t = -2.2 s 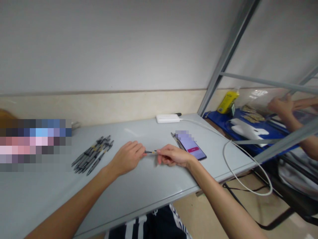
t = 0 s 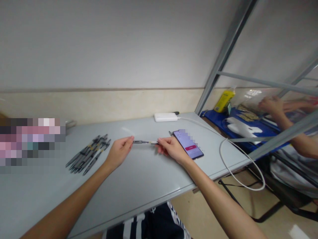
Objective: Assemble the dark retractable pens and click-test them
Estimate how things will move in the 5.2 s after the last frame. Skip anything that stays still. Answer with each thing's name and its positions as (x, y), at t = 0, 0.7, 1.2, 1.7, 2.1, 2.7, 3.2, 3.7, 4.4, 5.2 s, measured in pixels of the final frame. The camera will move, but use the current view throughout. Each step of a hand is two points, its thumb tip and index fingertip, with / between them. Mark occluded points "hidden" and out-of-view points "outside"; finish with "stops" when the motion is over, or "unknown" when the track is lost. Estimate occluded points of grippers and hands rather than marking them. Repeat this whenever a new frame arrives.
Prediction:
left hand: (134, 137)/(130, 149) (134, 137)/(130, 150) (135, 138)/(124, 151) (135, 138)/(124, 151) (133, 137)/(123, 151) (133, 136)/(125, 152) (133, 136)/(124, 152) (138, 138)/(135, 151) (139, 143)/(136, 140) (139, 143)/(136, 142)
right hand: (157, 140)/(156, 147) (158, 141)/(158, 138) (158, 141)/(159, 139) (158, 140)/(157, 140) (163, 136)/(163, 133) (168, 132)/(168, 131) (165, 134)/(166, 132) (158, 140)/(159, 137) (160, 138)/(159, 135) (157, 142)/(157, 138)

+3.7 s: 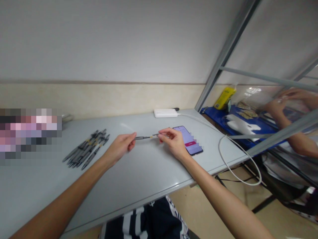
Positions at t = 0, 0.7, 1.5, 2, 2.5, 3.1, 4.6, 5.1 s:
dark retractable pen: (150, 137) (149, 134) (149, 135) (147, 138) (149, 142) (150, 135) (165, 122) (162, 121)
left hand: (138, 134)/(134, 146) (138, 139)/(135, 136) (138, 138)/(135, 137) (137, 137)/(134, 139) (138, 143)/(134, 143) (139, 139)/(137, 139) (138, 140)/(141, 142) (137, 140)/(138, 145)
right hand: (158, 136)/(159, 133) (160, 134)/(158, 130) (157, 137)/(157, 134) (154, 143)/(152, 137) (155, 142)/(157, 149) (156, 138)/(157, 135) (169, 100)/(171, 108) (166, 97)/(166, 105)

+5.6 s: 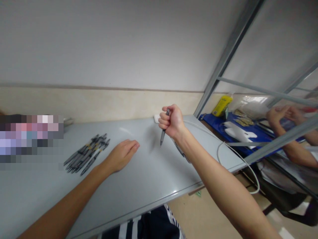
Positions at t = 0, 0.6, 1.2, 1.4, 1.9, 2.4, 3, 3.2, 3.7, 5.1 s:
dark retractable pen: (164, 127) (166, 127) (166, 143) (167, 146) (173, 146) stops
dark retractable pen: (95, 157) (95, 157) (95, 157) (95, 157) (95, 157) (95, 157) (95, 157) (98, 156) (135, 149) (143, 134)
left hand: (139, 145)/(138, 152) (139, 147)/(140, 149) (136, 145)/(137, 147) (137, 146)/(138, 148) (137, 147)/(139, 150) (134, 144)/(135, 145) (127, 144)/(122, 142) (124, 144)/(124, 144) (143, 150)/(140, 143) (131, 137)/(127, 133)
right hand: (167, 105)/(168, 110) (170, 103)/(165, 113) (157, 135)/(155, 133) (159, 139)/(159, 138) (166, 137)/(167, 135) (166, 138)/(166, 135) (140, 151)/(139, 152) (139, 153)/(138, 154) (141, 149)/(137, 148) (157, 135)/(159, 129)

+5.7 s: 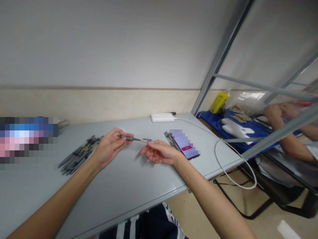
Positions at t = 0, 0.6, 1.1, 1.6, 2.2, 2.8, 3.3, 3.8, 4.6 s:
dark retractable pen: (137, 139) (139, 145) (134, 151) (133, 154) (134, 154) (137, 151) (142, 142) (143, 142) (144, 143)
left hand: (128, 138)/(124, 134) (135, 147)/(133, 145) (125, 146)/(125, 150) (122, 149)/(123, 152) (123, 150)/(125, 152) (129, 150)/(128, 154) (132, 142)/(133, 144) (133, 144)/(134, 140) (130, 138)/(126, 151)
right hand: (146, 143)/(142, 153) (145, 144)/(146, 158) (138, 153)/(142, 163) (137, 156)/(142, 164) (138, 158)/(142, 164) (147, 152)/(144, 150) (152, 145)/(150, 145) (152, 146)/(150, 143) (155, 145)/(152, 142)

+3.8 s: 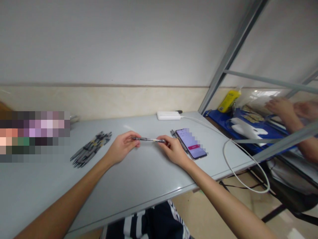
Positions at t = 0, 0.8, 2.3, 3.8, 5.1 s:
left hand: (140, 141)/(141, 137) (137, 135)/(132, 148) stops
right hand: (158, 144)/(156, 140) (161, 143)/(159, 140) (160, 141)/(160, 138) (171, 133)/(171, 131) (163, 139)/(163, 135)

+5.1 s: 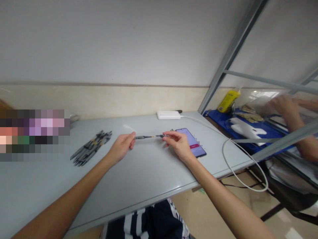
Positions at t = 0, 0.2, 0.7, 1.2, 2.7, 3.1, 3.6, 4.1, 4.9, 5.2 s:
dark retractable pen: (151, 137) (151, 138) (151, 135) (151, 139) (151, 141) (151, 145) (154, 146) (155, 137) (170, 122) (171, 121)
left hand: (136, 132)/(131, 145) (136, 133)/(133, 145) (137, 134)/(137, 133) (137, 136)/(138, 135) (141, 139)/(141, 138) (144, 143)/(145, 146) (145, 145)/(149, 145) (147, 146)/(149, 140) (142, 143)/(143, 145) (141, 143)/(142, 147)
right hand: (163, 138)/(163, 134) (162, 139)/(161, 136) (161, 141)/(162, 134) (158, 145)/(157, 137) (159, 141)/(158, 143) (158, 143)/(156, 148) (159, 142)/(162, 151) (164, 132)/(163, 133) (175, 98)/(177, 111) (174, 98)/(175, 111)

